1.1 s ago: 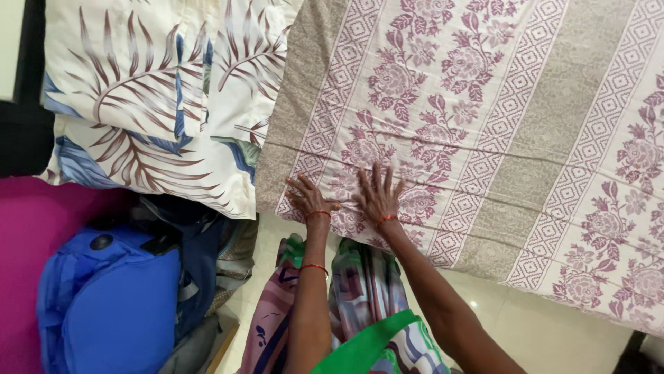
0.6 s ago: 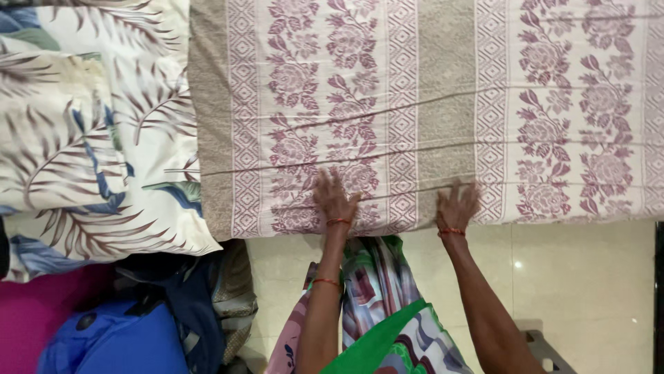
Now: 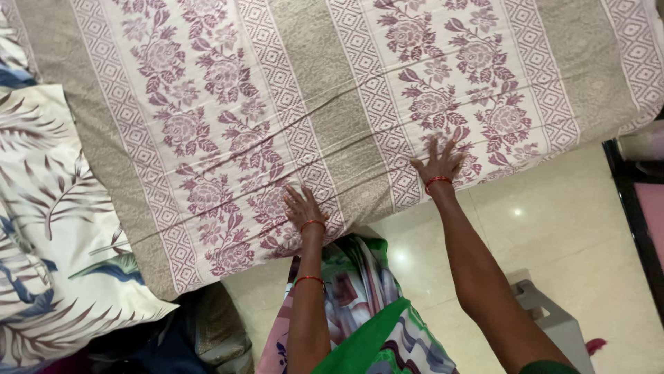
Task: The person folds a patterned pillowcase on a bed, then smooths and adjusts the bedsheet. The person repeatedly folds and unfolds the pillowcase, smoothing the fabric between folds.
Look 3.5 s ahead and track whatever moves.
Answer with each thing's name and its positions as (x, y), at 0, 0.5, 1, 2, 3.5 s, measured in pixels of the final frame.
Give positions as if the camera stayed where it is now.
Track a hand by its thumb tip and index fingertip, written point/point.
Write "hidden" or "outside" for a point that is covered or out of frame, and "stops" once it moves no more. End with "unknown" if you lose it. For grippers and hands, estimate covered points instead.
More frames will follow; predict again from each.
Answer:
purple floral striped bedsheet: (322, 114) (335, 98) (364, 46) outside outside
left hand: (328, 215)/(301, 185) (335, 206)/(309, 177) (449, 105)/(438, 71) (531, 12)/outside (527, 6)/outside
right hand: (410, 160)/(434, 137) (427, 132)/(446, 99) (502, 37)/(527, 9) unknown

